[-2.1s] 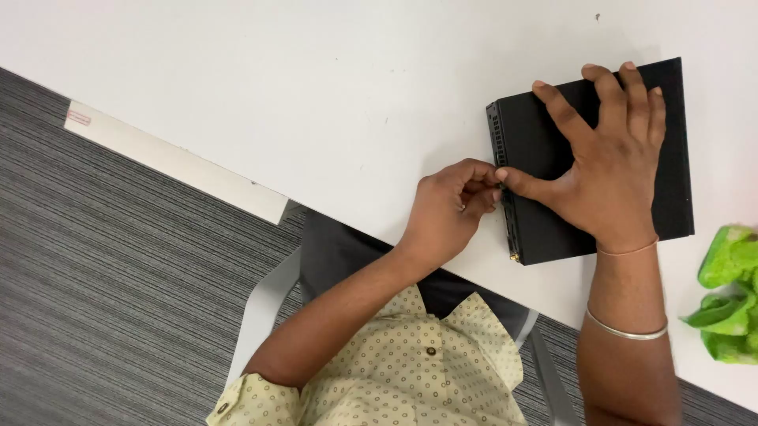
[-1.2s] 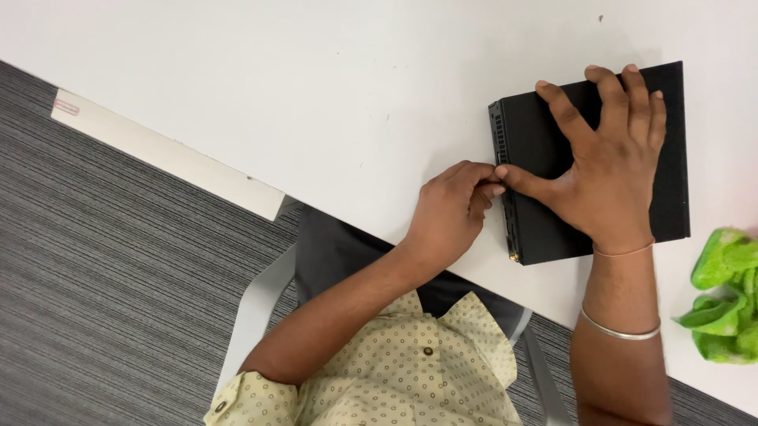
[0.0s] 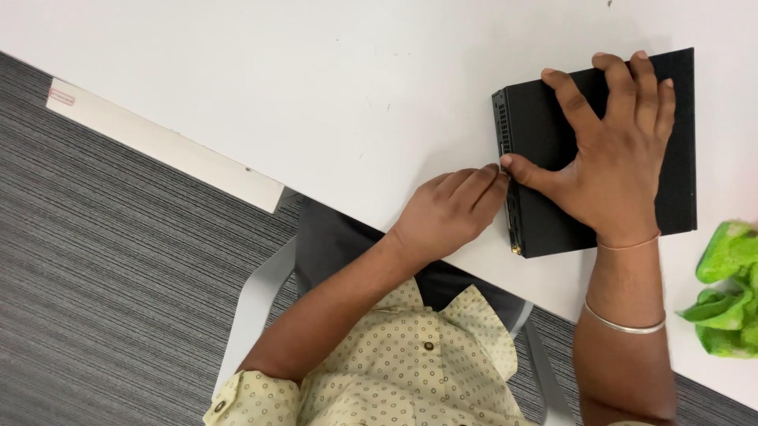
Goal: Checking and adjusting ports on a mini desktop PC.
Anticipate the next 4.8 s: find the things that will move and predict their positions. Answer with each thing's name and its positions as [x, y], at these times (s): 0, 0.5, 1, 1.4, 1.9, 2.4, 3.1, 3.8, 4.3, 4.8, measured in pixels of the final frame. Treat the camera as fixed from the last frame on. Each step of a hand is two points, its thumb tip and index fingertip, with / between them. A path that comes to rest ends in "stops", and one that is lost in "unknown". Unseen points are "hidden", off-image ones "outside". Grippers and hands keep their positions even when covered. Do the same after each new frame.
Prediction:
left hand: [493, 191]/[496, 177] [503, 182]/[503, 175] [507, 172]/[494, 179] [514, 172]/[501, 183] [517, 166]/[497, 177] [498, 181]/[508, 173] [490, 188]/[505, 176] [493, 174]/[497, 162] [496, 181]/[503, 168] [494, 176]/[497, 137]
right hand: [509, 160]/[558, 94] [511, 159]/[560, 94] [517, 156]/[559, 94] [511, 158]/[556, 84] [523, 149]/[560, 88] [524, 147]/[556, 87] [499, 168]/[553, 78] [499, 176]/[547, 88] [512, 154]/[546, 82] [492, 164]/[545, 86]

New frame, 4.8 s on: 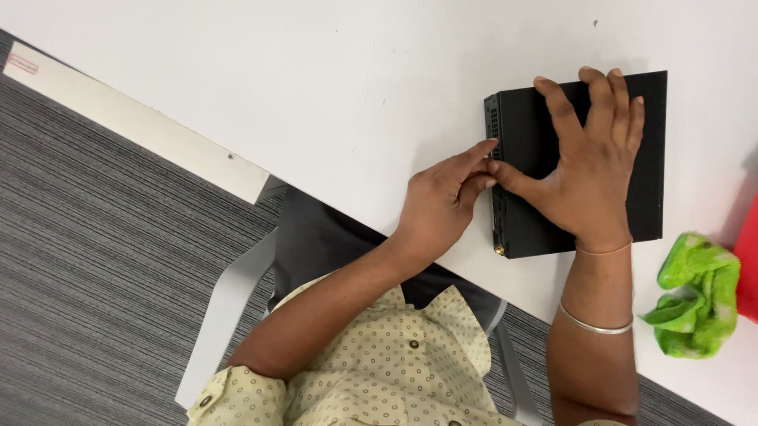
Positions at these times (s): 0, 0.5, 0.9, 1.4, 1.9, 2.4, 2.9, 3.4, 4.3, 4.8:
left hand: [488, 177]/[494, 139] [493, 180]/[493, 127] [493, 179]/[486, 121] [496, 177]/[488, 171] [495, 182]/[494, 180] [499, 182]/[492, 190] [497, 181]/[495, 183] [499, 179]/[495, 178] [508, 180]/[491, 197] [499, 188]/[488, 176]
right hand: [486, 165]/[542, 94] [508, 168]/[517, 160] [498, 181]/[510, 177] [508, 174]/[502, 167] [510, 180]/[506, 172] [527, 177]/[507, 169] [526, 174]/[504, 167] [526, 170]/[504, 166] [522, 168]/[504, 166] [519, 170]/[500, 167]

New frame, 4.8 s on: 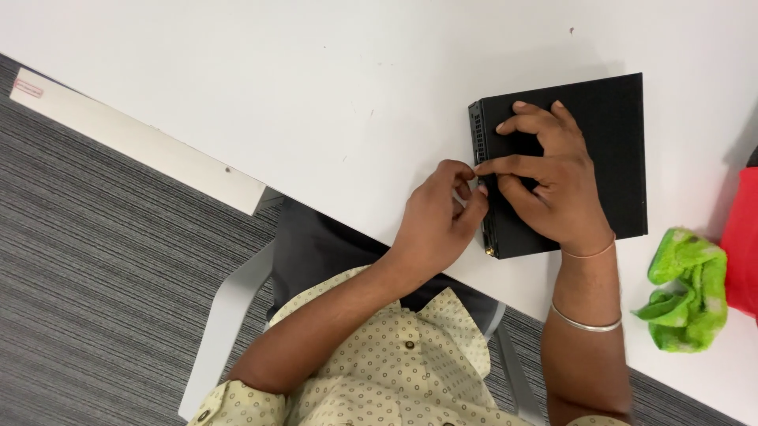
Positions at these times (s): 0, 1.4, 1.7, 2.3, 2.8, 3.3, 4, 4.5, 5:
left hand: [482, 193]/[471, 181] [480, 194]/[481, 192] [486, 185]/[474, 214] [483, 186]/[481, 191] [479, 180]/[479, 190] [477, 180]/[456, 159] [476, 185]/[457, 146] [483, 186]/[484, 188] [488, 198]/[476, 174]

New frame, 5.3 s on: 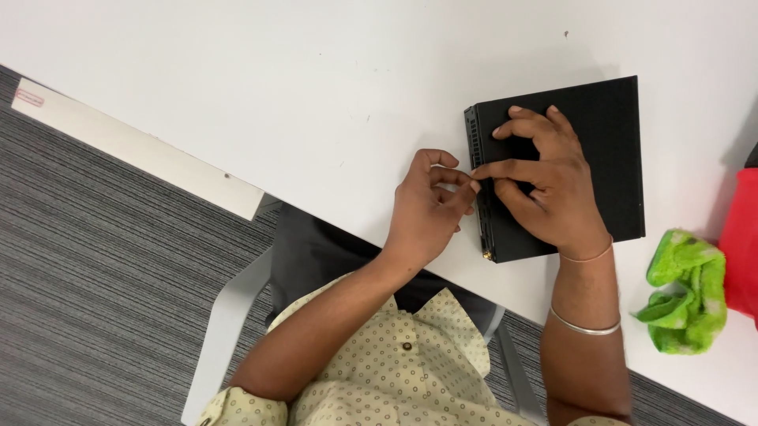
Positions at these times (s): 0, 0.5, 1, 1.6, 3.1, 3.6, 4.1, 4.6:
small black screw: [475, 181] [477, 181] [478, 181] [482, 185] [488, 191] stops
left hand: [476, 186]/[456, 166] [477, 185]/[471, 188] [481, 186]/[481, 188] [482, 192]/[480, 189] [485, 194]/[482, 196] [487, 195]/[488, 177] [490, 196]/[487, 195] [486, 193]/[487, 184]
right hand: [499, 179]/[481, 177] [503, 179]/[483, 176] [489, 182]/[483, 176] [506, 180]/[492, 175] [494, 201]/[497, 190] [495, 202]/[499, 193] [495, 201]/[499, 189] [495, 198]/[501, 187]

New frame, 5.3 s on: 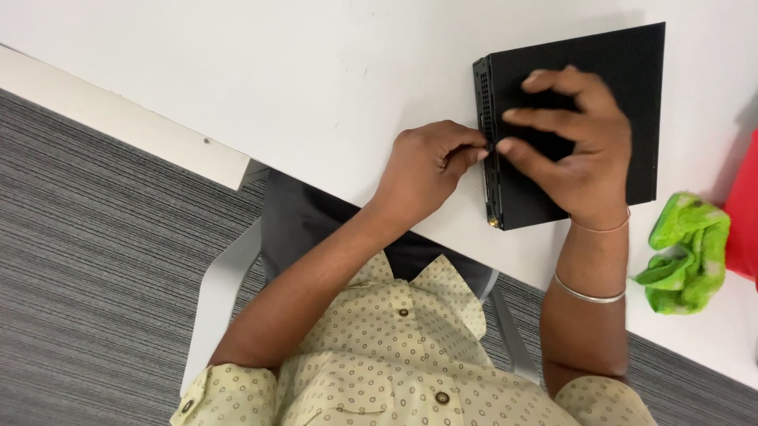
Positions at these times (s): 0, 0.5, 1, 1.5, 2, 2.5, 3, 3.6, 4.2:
left hand: [484, 151]/[482, 142] [478, 154]/[485, 152] [478, 152]/[487, 151] [487, 158]/[492, 157] [479, 152]/[478, 140] [490, 169]/[484, 166] [483, 165]/[484, 157] [491, 159]/[488, 160] [490, 158]/[489, 157]
right hand: [496, 149]/[511, 119] [604, 87]/[667, 65] [573, 115]/[668, 71] [489, 156]/[554, 56] [490, 153]/[539, 62] [494, 145]/[536, 66] [493, 173]/[502, 153] [504, 165]/[507, 156] [499, 154]/[505, 153]

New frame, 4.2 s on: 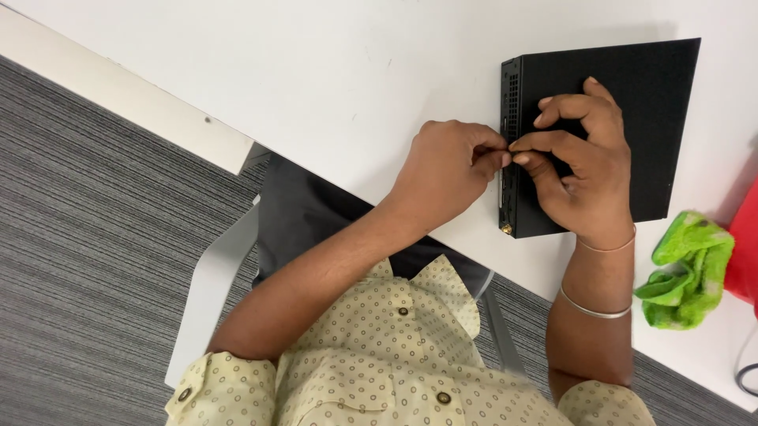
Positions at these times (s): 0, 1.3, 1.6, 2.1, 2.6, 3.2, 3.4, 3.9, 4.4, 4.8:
small black screw: [510, 153] [515, 151] [515, 151] [515, 152] [517, 157] stops
left hand: [507, 156]/[504, 155] [505, 156]/[509, 144] [514, 159]/[513, 136] [510, 155]/[512, 141] [511, 154]/[511, 137] [513, 157]/[504, 145] [514, 156]/[509, 143] [520, 158]/[507, 154] [517, 157]/[510, 172] [510, 166]/[511, 160]
right hand: [514, 152]/[521, 152] [521, 151]/[528, 146] [520, 154]/[531, 143] [647, 107]/[698, 76] [609, 98]/[686, 68] [520, 163]/[587, 76] [516, 178]/[527, 159] [523, 176]/[528, 161] stops

